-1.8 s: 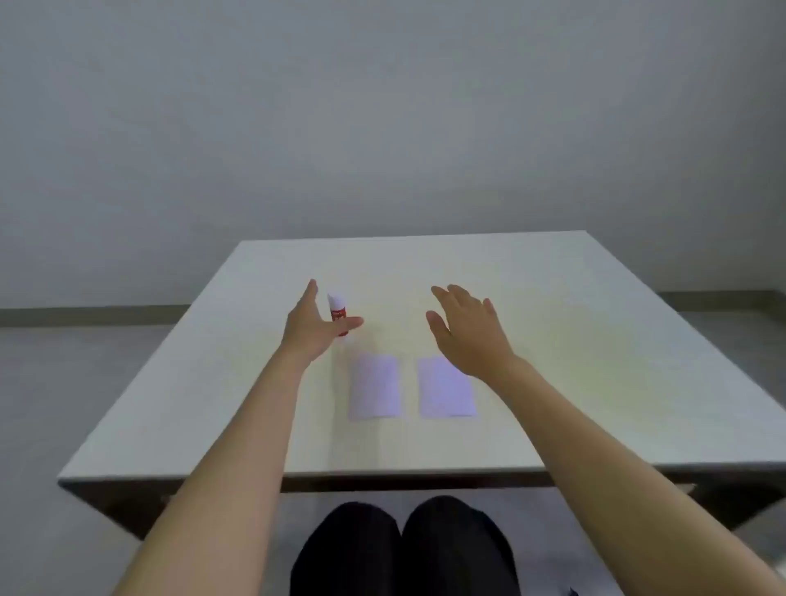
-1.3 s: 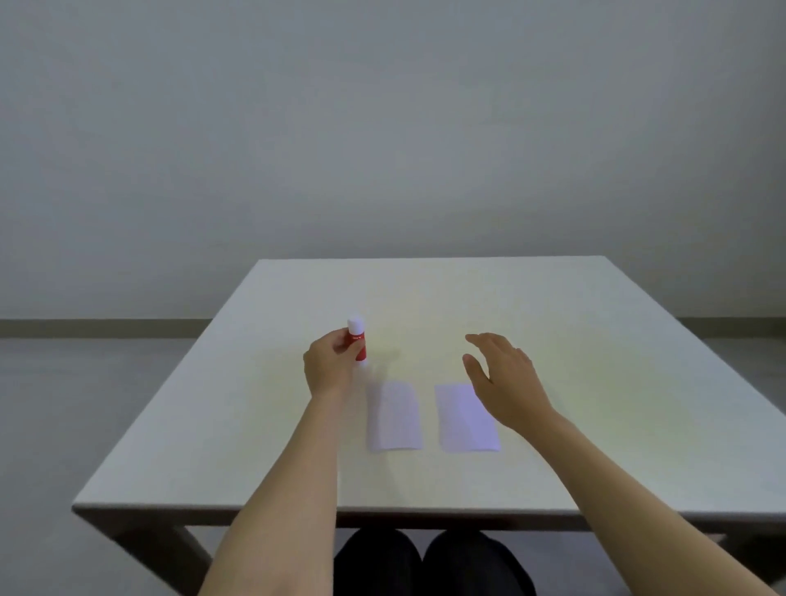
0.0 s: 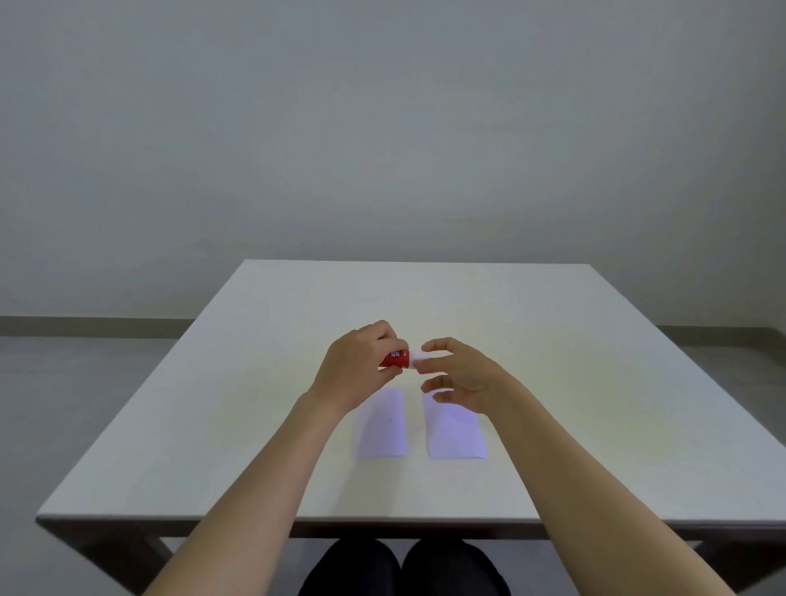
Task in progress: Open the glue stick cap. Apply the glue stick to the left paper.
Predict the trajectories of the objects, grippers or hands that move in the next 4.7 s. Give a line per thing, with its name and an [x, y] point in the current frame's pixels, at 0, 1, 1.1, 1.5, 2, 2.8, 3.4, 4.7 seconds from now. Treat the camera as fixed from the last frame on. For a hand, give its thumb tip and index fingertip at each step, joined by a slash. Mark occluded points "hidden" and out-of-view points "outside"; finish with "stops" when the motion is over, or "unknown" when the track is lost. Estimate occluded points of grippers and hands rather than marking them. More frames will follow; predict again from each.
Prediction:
red and white glue stick: [394, 359] [367, 356] [365, 355] [365, 351] [370, 333] [369, 335] [371, 340] [409, 365]
small white glue cap: [419, 359] [480, 350] [479, 356] [477, 363] stops
left hand: [397, 362]/[404, 350] [369, 355]/[363, 350] [366, 352]/[362, 346] [367, 345]/[369, 346] [366, 324]/[367, 326] [367, 324]/[367, 324] [369, 329]/[369, 325] [358, 436]/[354, 382]
right hand: [412, 356]/[417, 355] [483, 351]/[478, 347] [486, 356]/[479, 352] [481, 373]/[480, 342] [388, 357]/[384, 335] [394, 336]/[379, 361] [398, 334]/[385, 373] [418, 356]/[411, 359]

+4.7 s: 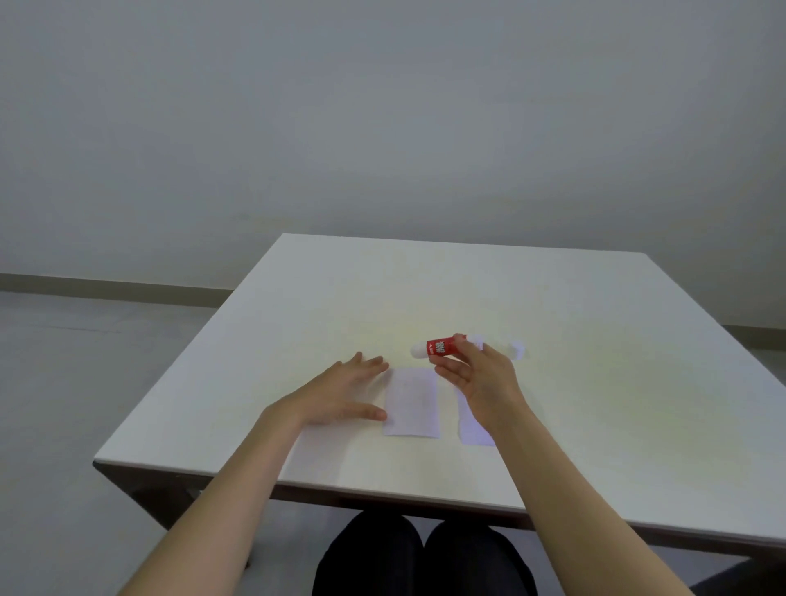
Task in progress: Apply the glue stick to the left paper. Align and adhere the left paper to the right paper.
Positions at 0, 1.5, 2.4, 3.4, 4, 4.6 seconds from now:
red and white glue stick: [445, 347] [420, 395] [441, 400] [413, 382] [443, 365] [429, 331]
left hand: [389, 413]/[387, 359] [391, 430]/[395, 360] [392, 430]/[395, 360] [394, 430]/[395, 358] [393, 429]/[394, 358] [415, 340]/[412, 323]
right hand: [455, 338]/[447, 340] [426, 387]/[420, 396] [444, 388]/[443, 398] [417, 375]/[415, 384] [451, 356]/[445, 364] [437, 341]/[427, 343]

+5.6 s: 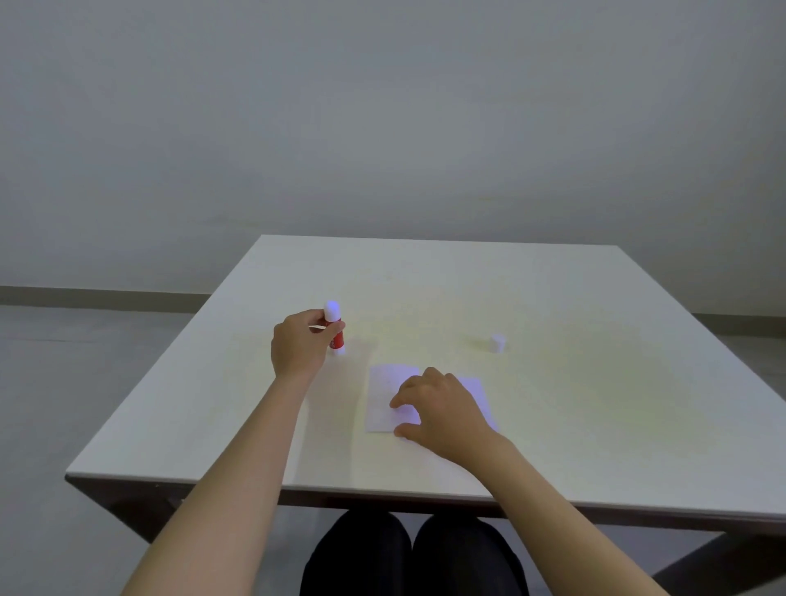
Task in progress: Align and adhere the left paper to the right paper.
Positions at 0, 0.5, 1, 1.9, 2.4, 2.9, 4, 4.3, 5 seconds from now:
white paper slip: [393, 397] [393, 399] [412, 337] [453, 386] [467, 402] [467, 406] [466, 412] [468, 413] [427, 395]
left hand: [339, 321]/[340, 331] [341, 306]/[288, 279] [372, 344]/[390, 367] [433, 389]/[427, 391] [449, 404]/[438, 405] [449, 407]/[437, 407] [453, 407]/[447, 380] [461, 445]/[444, 379] [418, 423]/[413, 360]
right hand: [392, 416]/[387, 392] [395, 408]/[386, 394] [436, 344]/[437, 321] [477, 400]/[485, 409] [490, 414]/[503, 423] [491, 421]/[506, 428] [493, 425]/[497, 409] [492, 424]/[494, 413] [411, 419]/[410, 380]

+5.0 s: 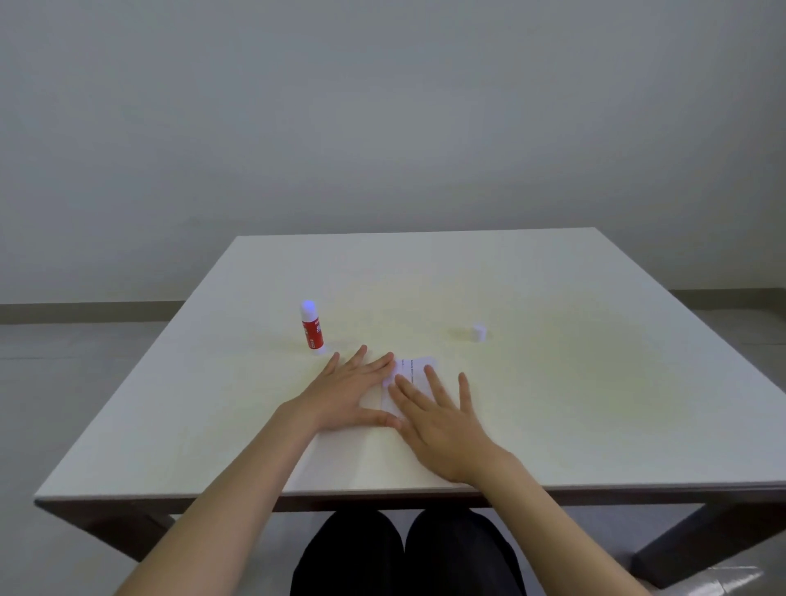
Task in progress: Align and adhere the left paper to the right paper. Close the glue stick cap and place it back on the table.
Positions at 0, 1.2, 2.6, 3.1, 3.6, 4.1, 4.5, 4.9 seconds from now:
red and white glue stick: [312, 328] [312, 328] [312, 328] [312, 328] [312, 328] [312, 328] [328, 325] [393, 332]
left hand: [402, 418]/[395, 355] [401, 416]/[392, 353] [402, 418]/[392, 353] [403, 419]/[390, 352] [403, 419]/[391, 353] [306, 326]/[289, 314] [332, 322]/[334, 327] [388, 328]/[404, 315]
right hand: [394, 415]/[392, 375] [410, 451]/[421, 390] [370, 434]/[377, 374] [388, 450]/[394, 385] [388, 447]/[399, 389] [395, 440]/[413, 412] [389, 448]/[412, 395] [406, 359]/[384, 358]

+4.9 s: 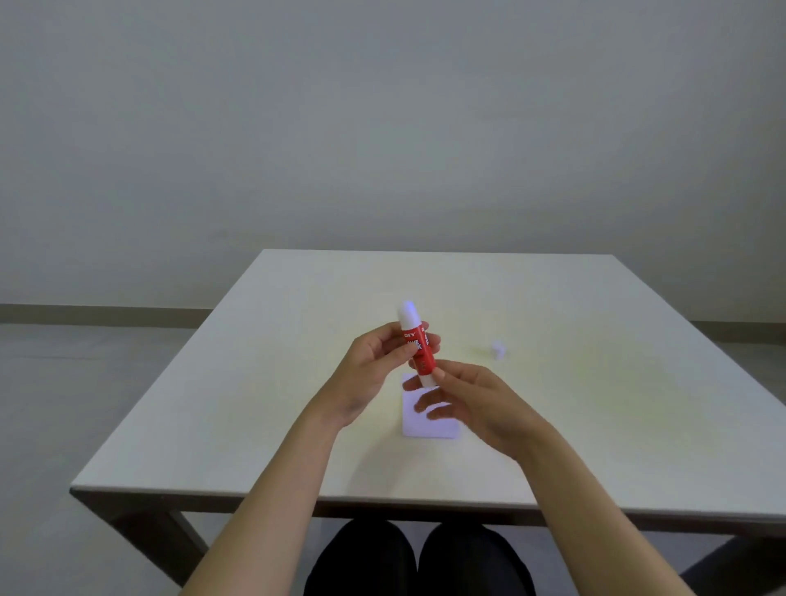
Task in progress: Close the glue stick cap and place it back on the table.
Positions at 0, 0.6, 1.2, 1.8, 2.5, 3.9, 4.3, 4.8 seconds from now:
red and white glue stick: [419, 344] [423, 347] [437, 361] [417, 365] [379, 369] [398, 361] [379, 329] [374, 340]
small white glue cap: [497, 350] [497, 350] [497, 350] [497, 350] hidden [414, 346] [382, 306] [371, 318]
left hand: [414, 340]/[429, 328] [429, 348]/[427, 335] [441, 361]/[442, 348] [426, 358]/[418, 349] [384, 361]/[399, 350] [405, 358]/[419, 335] [384, 325]/[383, 315] [372, 336]/[375, 335]
right hand: [430, 371]/[409, 369] [415, 375]/[406, 373] [422, 387]/[432, 382] [413, 397]/[426, 391] [481, 354]/[469, 337] [416, 339]/[418, 343] [432, 327]/[429, 366] [442, 392]/[430, 417]

